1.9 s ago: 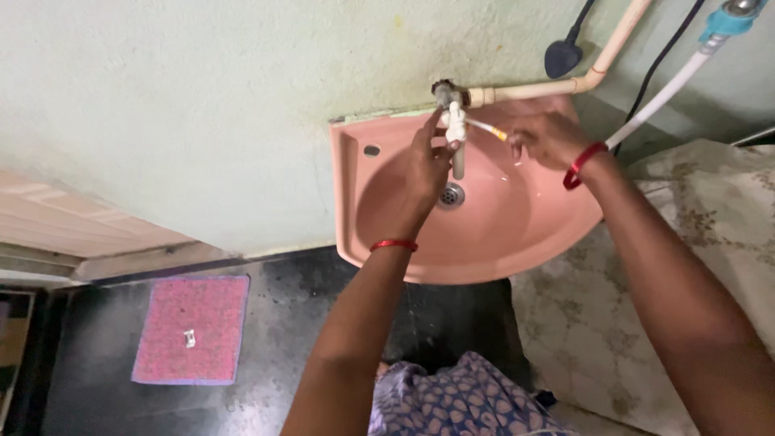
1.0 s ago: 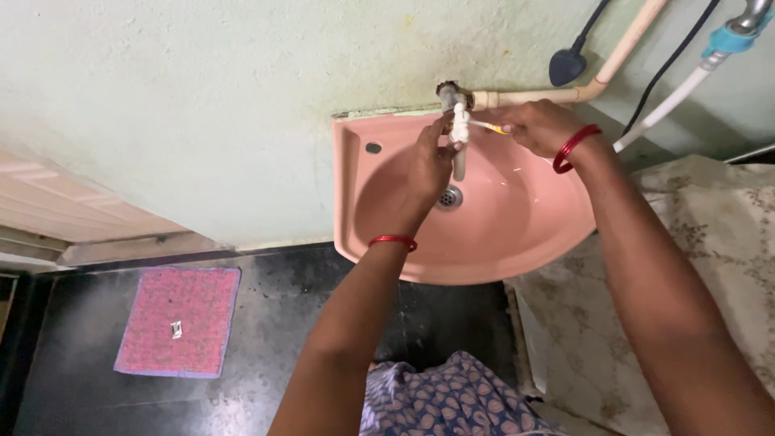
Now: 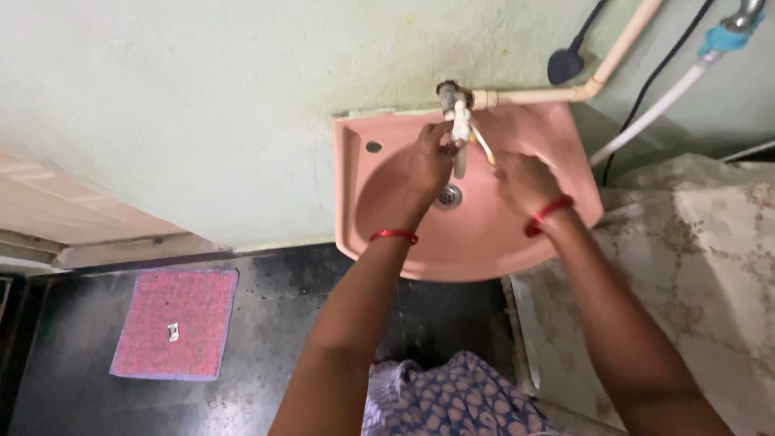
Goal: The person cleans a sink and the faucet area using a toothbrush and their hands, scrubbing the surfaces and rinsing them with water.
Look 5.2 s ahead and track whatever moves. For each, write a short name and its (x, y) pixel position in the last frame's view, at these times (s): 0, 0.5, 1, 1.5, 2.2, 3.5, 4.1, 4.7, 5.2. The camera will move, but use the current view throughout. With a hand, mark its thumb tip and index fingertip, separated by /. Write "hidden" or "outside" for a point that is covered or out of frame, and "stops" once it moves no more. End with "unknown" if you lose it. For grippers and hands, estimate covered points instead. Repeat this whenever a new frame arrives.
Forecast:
yellow and white toothbrush: (490, 157) (475, 156) (471, 160) (471, 147) (497, 173) (527, 199) (540, 203) hidden hidden
left hand: (459, 141)/(453, 123) (458, 140)/(452, 121) (454, 138)/(448, 120) (456, 138)/(451, 120) (448, 124)/(455, 109) (434, 174)/(439, 167) (439, 155)/(451, 143) (468, 79)/(464, 119) (378, 178)/(367, 140)
right hand: (494, 167)/(495, 166) (474, 165)/(471, 166) (467, 170)/(464, 181) (467, 152)/(467, 170) (514, 174)/(497, 175) (531, 213)/(522, 205) (538, 214)/(543, 192) (487, 164)/(489, 147) (500, 144)/(503, 137)

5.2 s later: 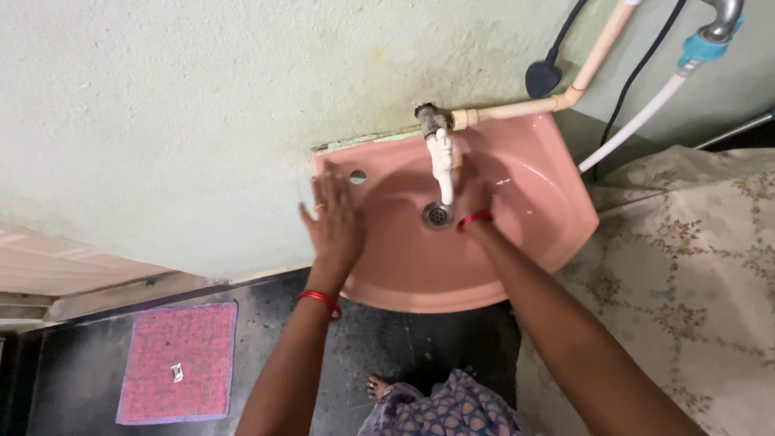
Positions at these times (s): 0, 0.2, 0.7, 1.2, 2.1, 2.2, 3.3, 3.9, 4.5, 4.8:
yellow and white toothbrush: hidden hidden (395, 200) (391, 177) (354, 216) (353, 195) (358, 210) (367, 241) (363, 231) (412, 190)
left hand: (363, 213)/(347, 176) (350, 219)/(324, 185) (339, 208)/(315, 178) (342, 204)/(317, 180) (337, 229)/(314, 208) (336, 229)/(314, 207) (360, 305)/(348, 258) (353, 287)/(346, 258) (355, 280)/(346, 260) (353, 286)/(348, 263)
right hand: (483, 163)/(485, 156) (456, 175)/(458, 164) (415, 204)/(421, 206) (399, 194)/(405, 177) (367, 224)/(360, 218) (368, 216)/(362, 204) (368, 226)/(361, 210) (378, 258)/(369, 241) (379, 249)/(369, 235) (412, 205)/(407, 183)

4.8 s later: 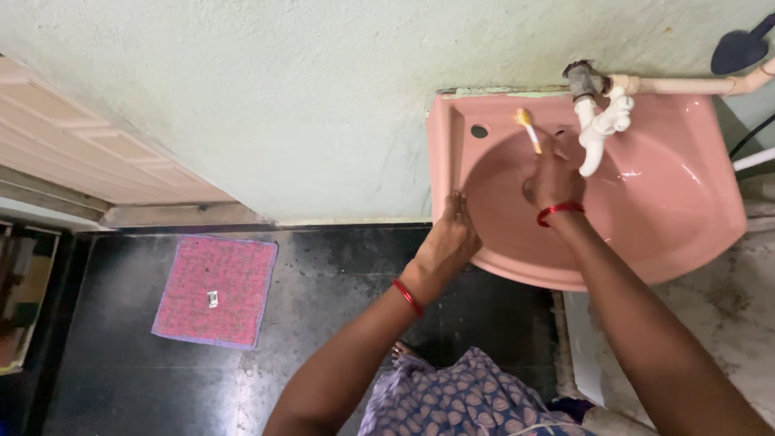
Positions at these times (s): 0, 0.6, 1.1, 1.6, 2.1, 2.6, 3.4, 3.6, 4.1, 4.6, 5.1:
yellow and white toothbrush: (536, 147) (495, 168) (521, 158) (505, 152) (490, 137) (481, 126) (531, 149) (499, 170) (505, 149) (545, 151) (488, 247)
left hand: (464, 235)/(461, 211) (477, 270)/(464, 205) (458, 196)/(454, 154) (458, 198)/(456, 153) (458, 199)/(457, 157) (459, 199)/(455, 155) (460, 199)/(455, 156) (458, 197)/(454, 155) (461, 197)/(455, 153) (459, 226)/(434, 185) (454, 237)/(423, 213)
right hand: (531, 163)/(532, 138) (505, 181)/(505, 176) (533, 176)/(538, 169) (512, 159)/(511, 152) (499, 148)/(498, 141) (488, 145)/(490, 127) (533, 167)/(526, 151) (515, 183)/(507, 168) (515, 173)/(515, 159) (547, 173)/(545, 172) (498, 253)/(494, 250)

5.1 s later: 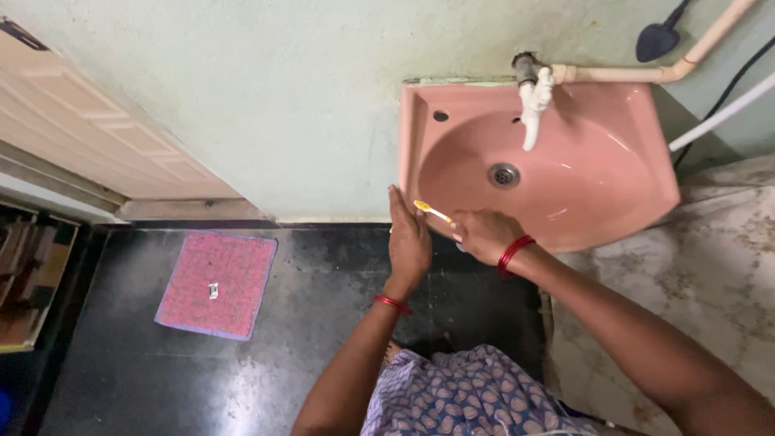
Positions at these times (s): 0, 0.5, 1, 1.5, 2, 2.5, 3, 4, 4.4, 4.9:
yellow and white toothbrush: (449, 220) (459, 211) (430, 186) (428, 187) (434, 233) (429, 226) (458, 251) (506, 264) (500, 255) (534, 267)
left hand: (418, 210)/(392, 188) (417, 219)/(394, 192) (416, 208)/(401, 187) (415, 213)/(405, 190) (417, 216)/(405, 190) (420, 219)/(403, 192) (427, 226)/(402, 193) (465, 247)/(410, 214) (469, 245)/(442, 211) (469, 246)/(481, 221)
right hand: (457, 225)/(456, 224) (471, 220)/(462, 201) (426, 192)/(437, 198) (427, 197)/(433, 207) (439, 245)/(432, 231) (435, 239)/(436, 226) (461, 264)/(454, 245) (509, 278)/(503, 262) (510, 270)/(509, 261) (536, 282)/(532, 269)

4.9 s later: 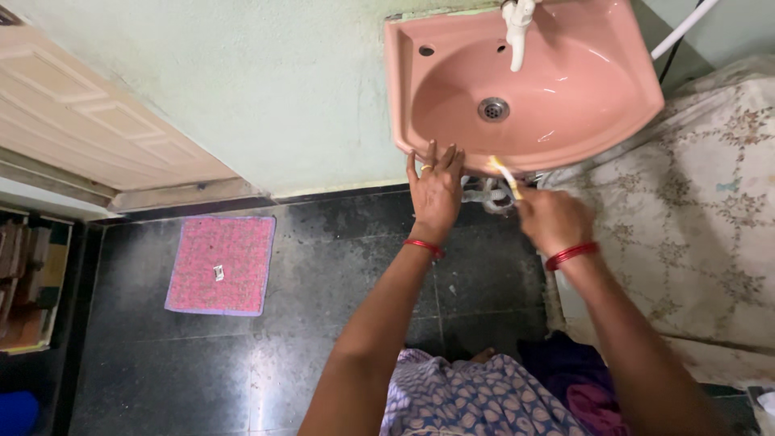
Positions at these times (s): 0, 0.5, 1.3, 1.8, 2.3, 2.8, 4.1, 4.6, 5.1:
yellow and white toothbrush: (513, 188) (504, 186) (565, 190) (569, 178) (621, 167) (630, 154) (525, 187) (559, 187) (469, 190)
left hand: (450, 176)/(460, 150) (465, 177)/(472, 156) (483, 174)/(491, 152) (521, 171)/(523, 157) (526, 172)/(532, 156) (578, 181)/(586, 160) (443, 166)/(442, 144) (395, 152)/(388, 129) (398, 153)/(388, 127)
right hand: (517, 201)/(512, 191) (516, 198)/(517, 194) (564, 203)/(560, 186) (582, 187)/(584, 194) (625, 188)/(616, 181) (647, 164)/(637, 149) (531, 209)/(524, 200) (559, 205)/(561, 201) (474, 207)/(473, 195)

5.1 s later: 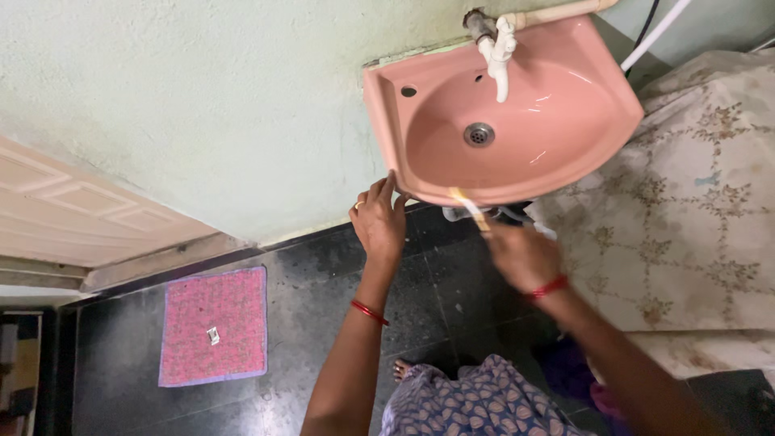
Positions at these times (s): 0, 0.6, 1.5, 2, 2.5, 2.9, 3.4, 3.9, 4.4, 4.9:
yellow and white toothbrush: (481, 220) (460, 219) (545, 185) (597, 158) (643, 119) (536, 185) (470, 208) (493, 204) (447, 210) (392, 139)
left hand: (403, 196)/(389, 172) (420, 201)/(413, 180) (458, 221)/(456, 189) (453, 216)/(453, 188) (451, 214)/(450, 187) (453, 218)/(453, 187) (445, 243)/(424, 217) (414, 233)/(397, 206) (413, 229)/(395, 207) (412, 209)/(393, 186)
right hand: (489, 237)/(485, 224) (473, 240)/(466, 224) (568, 176)/(553, 170) (620, 139)/(615, 141) (654, 109)/(652, 114) (556, 179)/(544, 175) (483, 199)/(479, 192) (498, 186)/(503, 189) (449, 190)/(453, 189) (407, 120)/(398, 121)

